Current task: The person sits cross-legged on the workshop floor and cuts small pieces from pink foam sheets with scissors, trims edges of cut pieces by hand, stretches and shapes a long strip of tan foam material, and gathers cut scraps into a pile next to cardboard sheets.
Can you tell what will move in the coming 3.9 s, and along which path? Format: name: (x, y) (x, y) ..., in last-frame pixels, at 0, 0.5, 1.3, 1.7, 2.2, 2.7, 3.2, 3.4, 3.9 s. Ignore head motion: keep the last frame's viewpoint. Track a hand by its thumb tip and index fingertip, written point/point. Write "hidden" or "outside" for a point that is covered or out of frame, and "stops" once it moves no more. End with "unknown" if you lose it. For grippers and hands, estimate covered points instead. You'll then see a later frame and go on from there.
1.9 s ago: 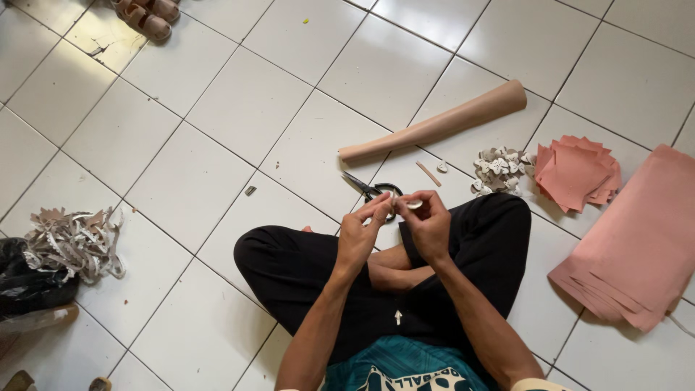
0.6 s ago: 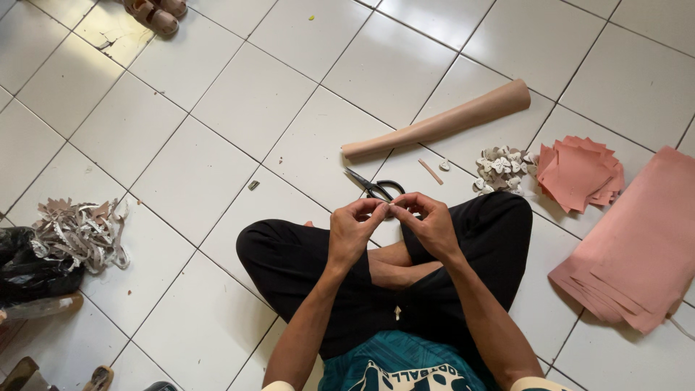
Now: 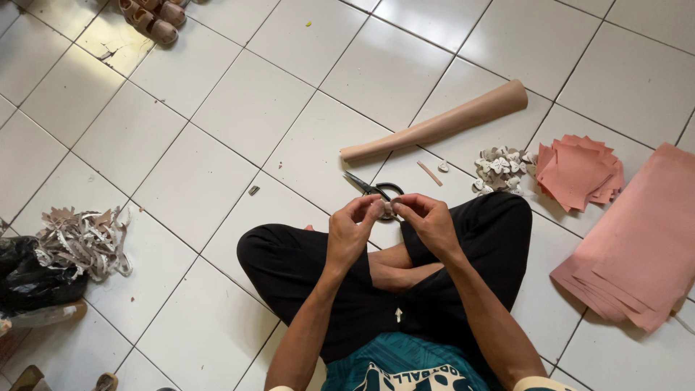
tan foam roll: (438, 126) (438, 126) (438, 126) (438, 126) (440, 116) (438, 117) (446, 130) (449, 133) (458, 125)
black scissors: (369, 189) (369, 189) (369, 189) (369, 189) (369, 189) (375, 195) (387, 202) stops
small flower-shaped cutout: (388, 207) (384, 208) (308, 142) stops
left hand: (381, 205)/(381, 199) (373, 199)/(380, 196) (329, 160)/(317, 158) (368, 180)/(363, 175) (351, 144)/(346, 146) (353, 159)/(349, 142) (369, 173)/(361, 156) (369, 181)/(345, 159) (370, 157)/(368, 152)
right hand: (397, 207)/(392, 202) (398, 201)/(393, 199) (418, 200)/(419, 197) (436, 179)/(443, 172) (411, 190)/(413, 182) (392, 222)/(386, 197) (415, 143)/(409, 144) (430, 139)/(429, 135) (516, 100)/(520, 94)

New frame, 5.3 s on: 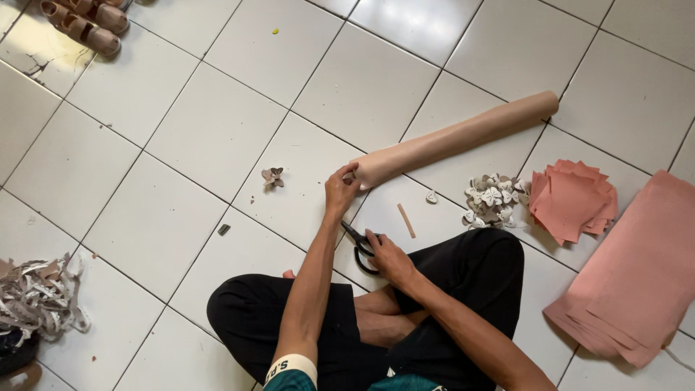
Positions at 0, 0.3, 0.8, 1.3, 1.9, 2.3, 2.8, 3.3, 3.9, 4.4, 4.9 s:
tan foam roll: (456, 138) (457, 136) (454, 136) (455, 135) (461, 137) (451, 144) (449, 134) (445, 127) stops
black scissors: (361, 241) (387, 215) (396, 186) (389, 208) (394, 221) (396, 221) (396, 221) (396, 221) (391, 212) (375, 200) (372, 199)
left hand: (357, 180)/(356, 162) (361, 176)/(357, 159) (361, 174)/(355, 157) (356, 178)/(352, 159) (394, 163)/(381, 150) (391, 169)/(382, 154) (389, 165)/(381, 145) (357, 157)/(329, 153) (353, 176)/(348, 153) (357, 179)/(352, 160) (360, 180)/(351, 158)
right hand: (371, 260)/(368, 231) (381, 232)/(391, 210) (393, 199)/(399, 184) (377, 214)/(381, 221) (400, 239)/(397, 215) (447, 145)/(446, 126) (435, 137)/(436, 128) (423, 166)/(422, 154) (399, 234)/(398, 203) (371, 206)/(368, 216) (364, 204)/(367, 217)

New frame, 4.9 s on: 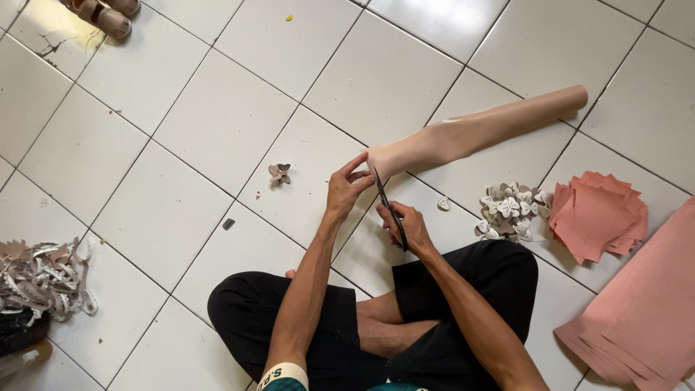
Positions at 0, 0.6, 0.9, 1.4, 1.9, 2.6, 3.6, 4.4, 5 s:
tan foam roll: (476, 129) (476, 130) (476, 132) (465, 138) (468, 133) stops
black scissors: (386, 202) (386, 202) (387, 202) (395, 242) (396, 227) (393, 237) (389, 247) stops
left hand: (374, 179)/(366, 154) (374, 180)/(364, 155) (374, 181)/(366, 156) (365, 166)/(358, 153) (359, 208)/(353, 195) (379, 222)/(381, 216) (373, 222)/(372, 228) (380, 227)/(384, 219) (383, 227)/(382, 218)
right hand: (377, 205)/(380, 218) (378, 206)/(381, 221) (379, 206)/(382, 221) (378, 241)/(384, 250) (378, 228)/(390, 225) (378, 238)/(383, 224) (376, 243)/(376, 236) (377, 242)/(378, 227) (378, 239)/(380, 226)

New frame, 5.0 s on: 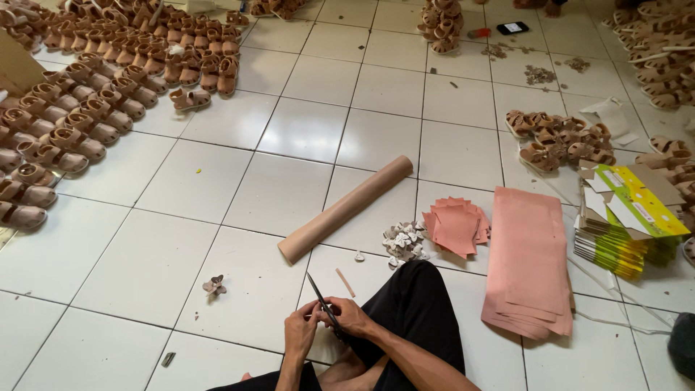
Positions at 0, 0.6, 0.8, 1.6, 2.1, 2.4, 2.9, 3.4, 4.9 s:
black scissors: (324, 304) (324, 302) (324, 303) (331, 295) (335, 289) (335, 287) (333, 288) (332, 290) (330, 296)
right hand: (318, 314)/(317, 306) (319, 314)/(317, 307) (319, 314)/(318, 307) (324, 301)/(323, 307) (328, 299)/(328, 292) (327, 299)/(327, 290) (327, 301)/(327, 292) (325, 301)/(325, 292) (320, 310)/(322, 297)

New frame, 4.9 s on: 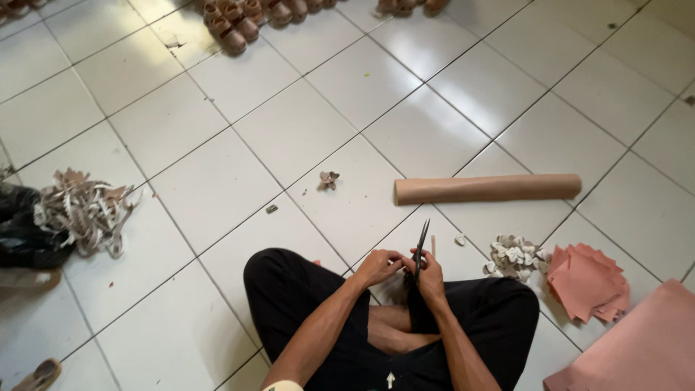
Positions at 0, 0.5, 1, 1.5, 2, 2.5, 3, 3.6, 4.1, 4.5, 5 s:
black scissors: (418, 254) (428, 248) (419, 257) (412, 257) (406, 254) (393, 251) (399, 252) stops
small flower-shaped cutout: (328, 180) (328, 180) (331, 179) (351, 193) (374, 237) (384, 238) (393, 253) (399, 250) (408, 253) stops
left hand: (405, 261)/(406, 258) (413, 256)/(412, 256) (349, 184)/(337, 171) (359, 185)/(354, 185) (370, 236)/(370, 235) (382, 240)/(382, 234) (397, 259)/(396, 250) (403, 257)/(401, 248) (408, 259)/(410, 253) (405, 256)/(405, 252) (406, 260)/(403, 253)
right hand: (403, 258)/(409, 250) (415, 253)/(418, 244) (406, 262)/(411, 254) (398, 266)/(404, 257) (391, 266)/(408, 247) (394, 264)/(399, 253) (402, 255)/(398, 252) (407, 256)/(406, 246) (412, 249)/(413, 238) (422, 248)/(414, 242) (421, 252)/(414, 245)

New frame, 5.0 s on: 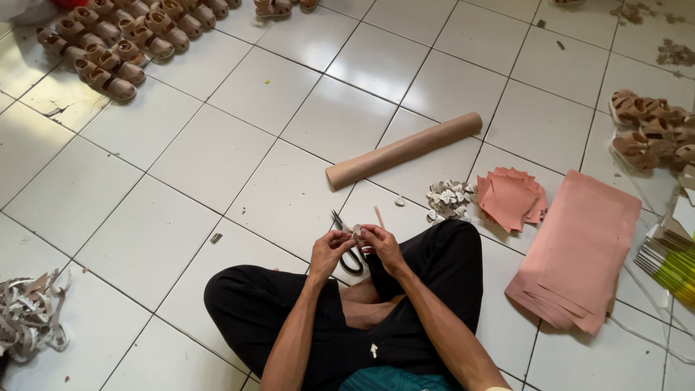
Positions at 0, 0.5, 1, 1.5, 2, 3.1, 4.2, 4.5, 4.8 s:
small flower-shaped cutout: (356, 234) (356, 231) (356, 227) (475, 146) (498, 138) (509, 134) (464, 118) (462, 114) (459, 114)
left hand: (353, 240)/(350, 235) (354, 238)/(351, 234) (353, 238)/(353, 230) (343, 243)/(343, 238) (334, 245)/(332, 243) stops
right hand: (362, 228)/(356, 224) (360, 229)/(354, 226) (356, 230)/(355, 220) (477, 143)/(479, 145) (506, 132)/(508, 136) (507, 129)/(517, 133) (469, 109)/(479, 109) (464, 106)/(473, 103) (462, 106)/(466, 104)

